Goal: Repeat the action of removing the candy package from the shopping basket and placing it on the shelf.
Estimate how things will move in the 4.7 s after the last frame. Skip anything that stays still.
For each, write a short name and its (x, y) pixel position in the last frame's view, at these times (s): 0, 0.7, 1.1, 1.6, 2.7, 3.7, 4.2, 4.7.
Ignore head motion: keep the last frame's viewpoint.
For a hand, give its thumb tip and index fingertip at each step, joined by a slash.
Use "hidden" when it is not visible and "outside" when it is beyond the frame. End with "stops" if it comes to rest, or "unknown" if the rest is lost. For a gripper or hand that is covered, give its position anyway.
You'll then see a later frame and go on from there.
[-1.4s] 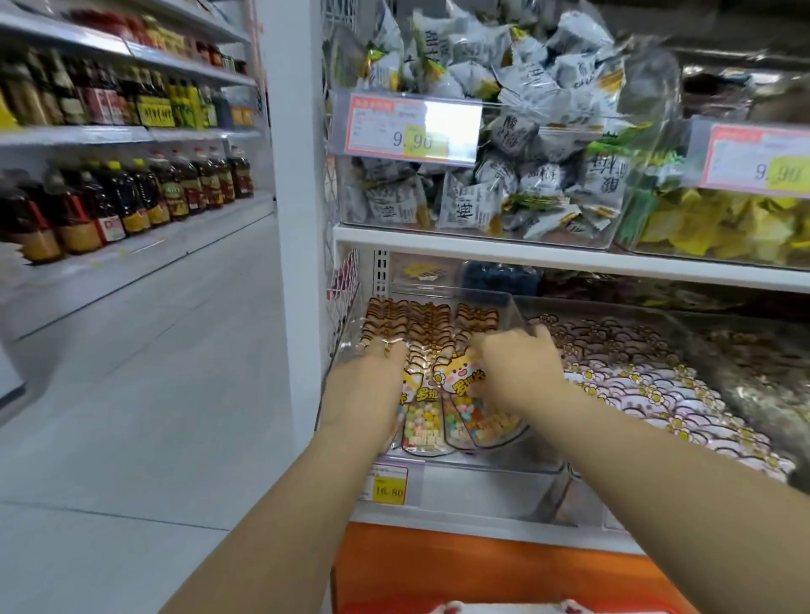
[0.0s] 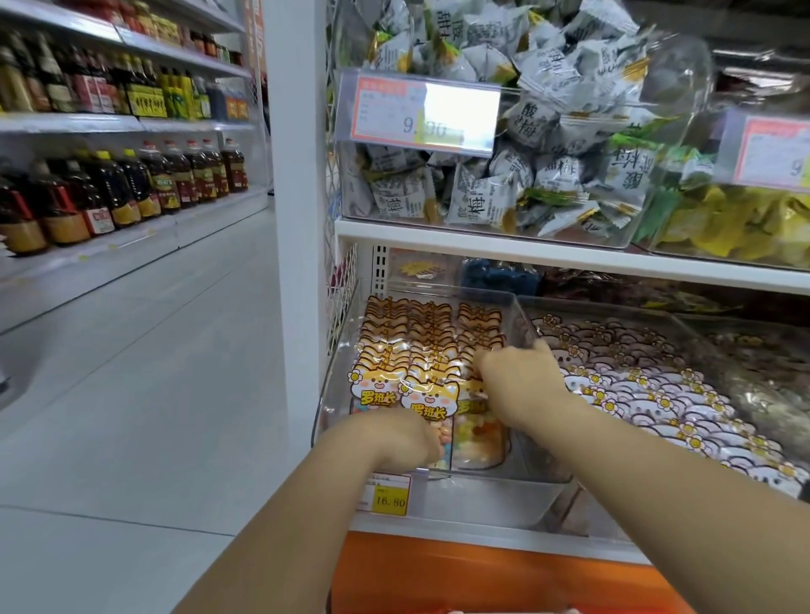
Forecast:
bunch of yellow cartoon candy packs: (433, 411) (439, 401) (439, 397) (449, 439) stops
left hand: (435, 446)/(423, 460) (437, 436)/(448, 447) (445, 437)/(443, 406) (403, 440)/(421, 431) outside outside outside outside
right hand: (501, 384)/(485, 363) (461, 467)/(441, 459) (453, 459)/(434, 451) (441, 459)/(423, 444) outside outside outside outside

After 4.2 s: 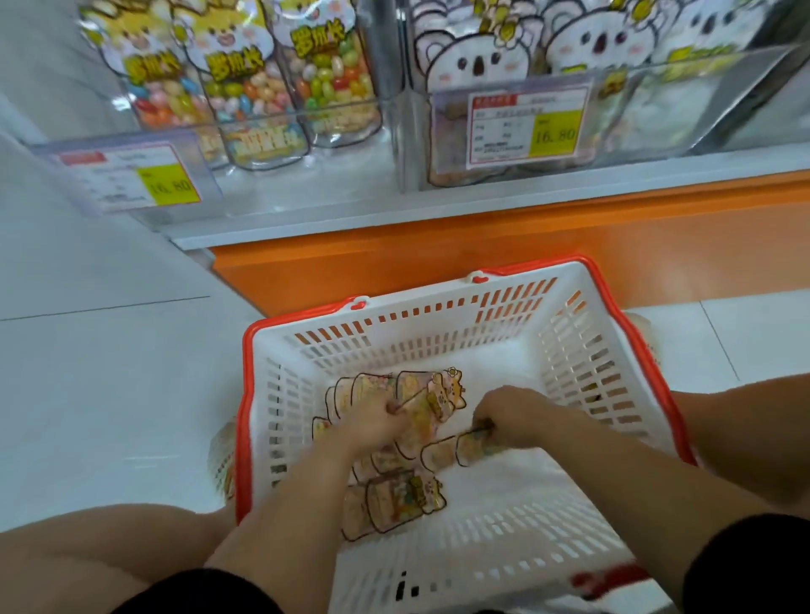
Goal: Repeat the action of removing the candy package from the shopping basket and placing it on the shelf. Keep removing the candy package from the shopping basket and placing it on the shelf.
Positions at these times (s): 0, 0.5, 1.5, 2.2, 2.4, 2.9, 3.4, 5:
yellow cartoon candy pack: (461, 448) (505, 338) outside (179, 80) (173, 82) (157, 88) stops
yellow cartoon candy pack: (420, 418) (415, 373) (60, 78) (39, 92) (83, 101) outside (341, 91) (329, 70)
yellow cartoon candy pack: (383, 458) (376, 319) outside outside outside outside (30, 30) (241, 77)
left hand: (408, 419)/(395, 427) (382, 316)/(416, 311) outside outside (22, 109)/outside outside (76, 82)/(81, 75) (222, 139)/(224, 171)
right hand: (486, 443)/(480, 441) (479, 321)/(486, 275) outside (198, 87)/(178, 20) outside outside (347, 23)/outside (261, 136)/(252, 131)

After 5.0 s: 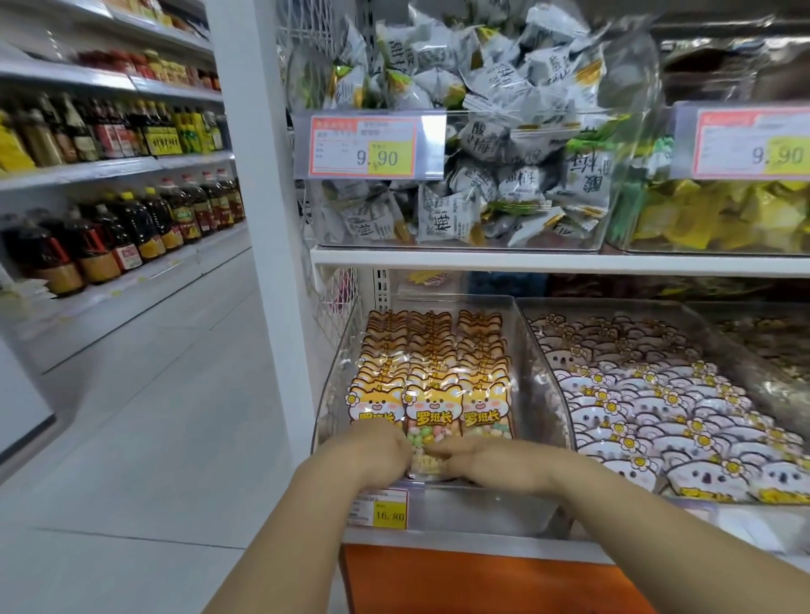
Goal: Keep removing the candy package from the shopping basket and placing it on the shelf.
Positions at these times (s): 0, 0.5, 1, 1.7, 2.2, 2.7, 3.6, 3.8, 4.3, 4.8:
yellow cartoon candy pack: hidden hidden hidden outside outside outside outside outside (560, 565) (466, 395)
yellow cartoon candy pack: hidden hidden hidden outside outside outside outside outside outside (395, 453)
yellow cartoon candy pack: hidden hidden hidden hidden outside outside outside outside outside (367, 495)
left hand: (401, 454)/(392, 475) (406, 448)/(398, 465) (406, 454)/(393, 484) outside outside outside outside outside (467, 502)/(522, 537) (376, 436)/(402, 425)
right hand: (439, 467)/(421, 451) (431, 470)/(440, 467) (458, 457)/(469, 483) outside outside outside outside outside (573, 546)/(614, 518) (483, 372)/(509, 362)

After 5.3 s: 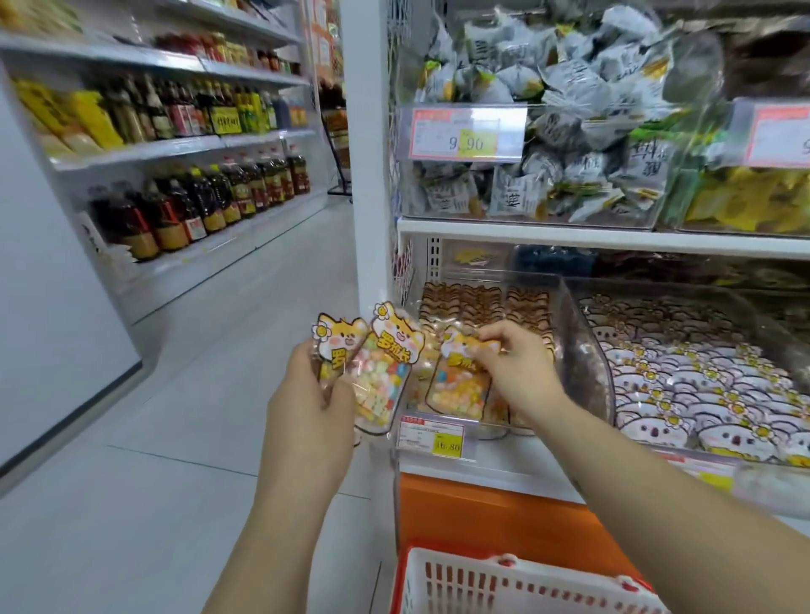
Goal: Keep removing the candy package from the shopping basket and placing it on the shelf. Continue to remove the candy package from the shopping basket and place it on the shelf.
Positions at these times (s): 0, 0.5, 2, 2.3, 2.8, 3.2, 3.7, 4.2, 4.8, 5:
yellow cartoon candy pack: (462, 373) (436, 384) hidden (433, 386) stops
yellow cartoon candy pack: (382, 367) (385, 359) (539, 423) stops
yellow cartoon candy pack: (337, 351) (334, 349) (462, 386) (510, 340) (485, 398) (485, 409) stops
left hand: (344, 372)/(345, 343) (340, 370)/(343, 343) (451, 380)/(457, 363) (433, 378)/(430, 344) (469, 430)/(467, 396) (472, 430)/(467, 398) (476, 427)/(470, 403) (474, 429)/(476, 398) outside outside
right hand: (470, 350)/(472, 343) (455, 368)/(448, 375) (472, 349)/(474, 331) (518, 324)/(524, 305) (493, 388)/(510, 377) (490, 402)/(500, 372) (503, 397)/(507, 379) (527, 440)/(516, 400) outside outside

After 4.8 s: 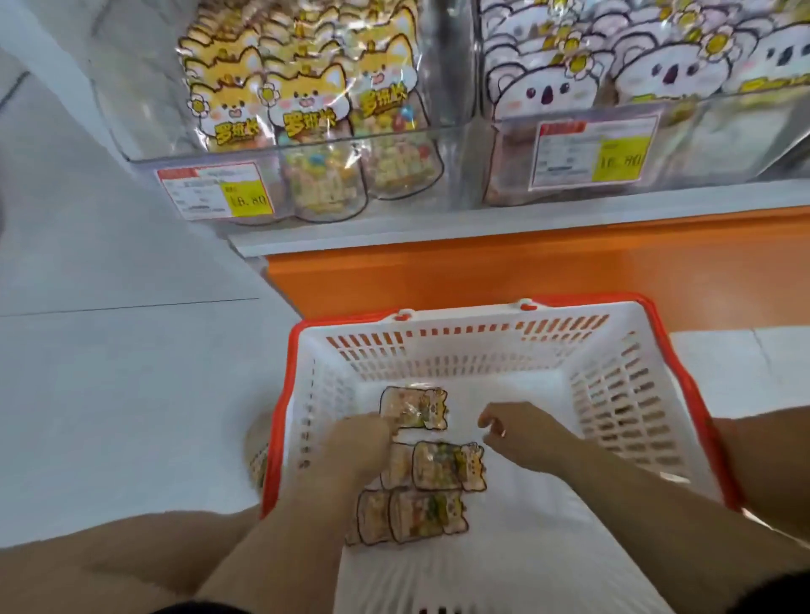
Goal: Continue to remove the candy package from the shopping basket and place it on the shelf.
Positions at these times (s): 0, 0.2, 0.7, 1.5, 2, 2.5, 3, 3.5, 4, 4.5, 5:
yellow cartoon candy pack: (448, 466) (448, 466) (436, 468) (443, 476) (452, 382) (410, 175) outside (396, 125) (389, 130) stops
yellow cartoon candy pack: (397, 465) (397, 465) (395, 467) (398, 428) (401, 383) (315, 47) outside (79, 40) outside (239, 126) (233, 126)
yellow cartoon candy pack: hidden (358, 434) (369, 458) (391, 504) (360, 436) (312, 337) (105, 230) (146, 242) (46, 152) (65, 148) outside
left hand: (379, 444)/(394, 435) (375, 458)/(390, 448) (377, 454)/(371, 436) (432, 474)/(421, 460) (430, 391)/(421, 366) (318, 129)/(352, 142) outside/(39, 85) (54, 81)/(103, 105) outside outside/(10, 45) (117, 47)/outside
right hand: (482, 437)/(480, 429) (474, 465)/(475, 453) (445, 488)/(452, 462) (457, 469)/(458, 457) (478, 386)/(485, 373) (435, 149)/(478, 43) outside (407, 72)/(386, 45) outside (251, 114)/(247, 79) outside

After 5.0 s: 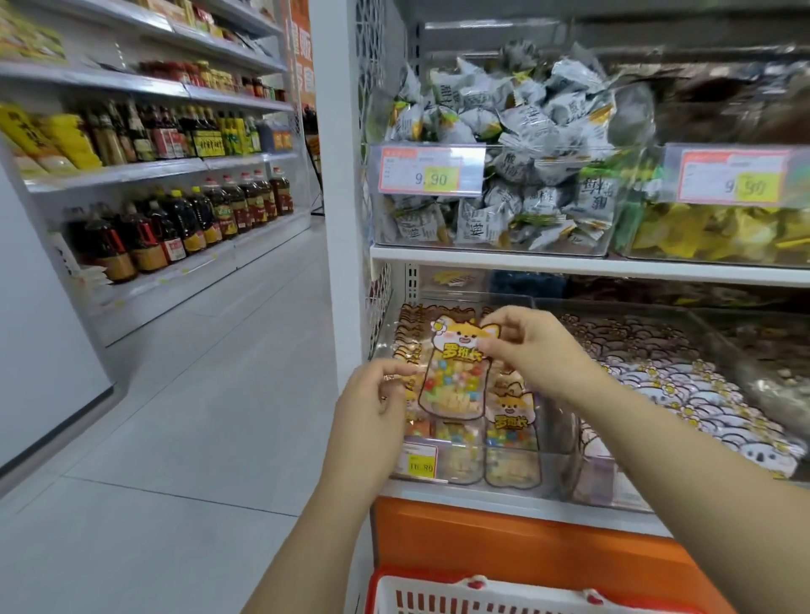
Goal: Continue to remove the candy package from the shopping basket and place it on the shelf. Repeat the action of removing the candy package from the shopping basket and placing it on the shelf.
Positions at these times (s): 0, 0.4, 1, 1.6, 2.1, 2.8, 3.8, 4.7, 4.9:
yellow cartoon candy pack: (457, 368) (457, 429) (458, 419) (466, 449) stops
pair of yellow cartoon candy packs: outside outside outside outside outside outside outside (443, 443) (403, 406)
pair of yellow cartoon candy packs: outside outside outside outside outside outside outside (553, 399) (529, 419)
left hand: (399, 385)/(421, 374) (426, 419)/(437, 425) (443, 425)/(445, 435) (480, 493)/(484, 460) outside outside outside (403, 449)/(407, 423) (377, 417)/(386, 388)
right hand: (475, 345)/(474, 335) (469, 420)/(462, 411) (450, 424)/(446, 419) (531, 516)/(514, 470) outside outside outside (550, 385)/(541, 367) (528, 405)/(520, 389)

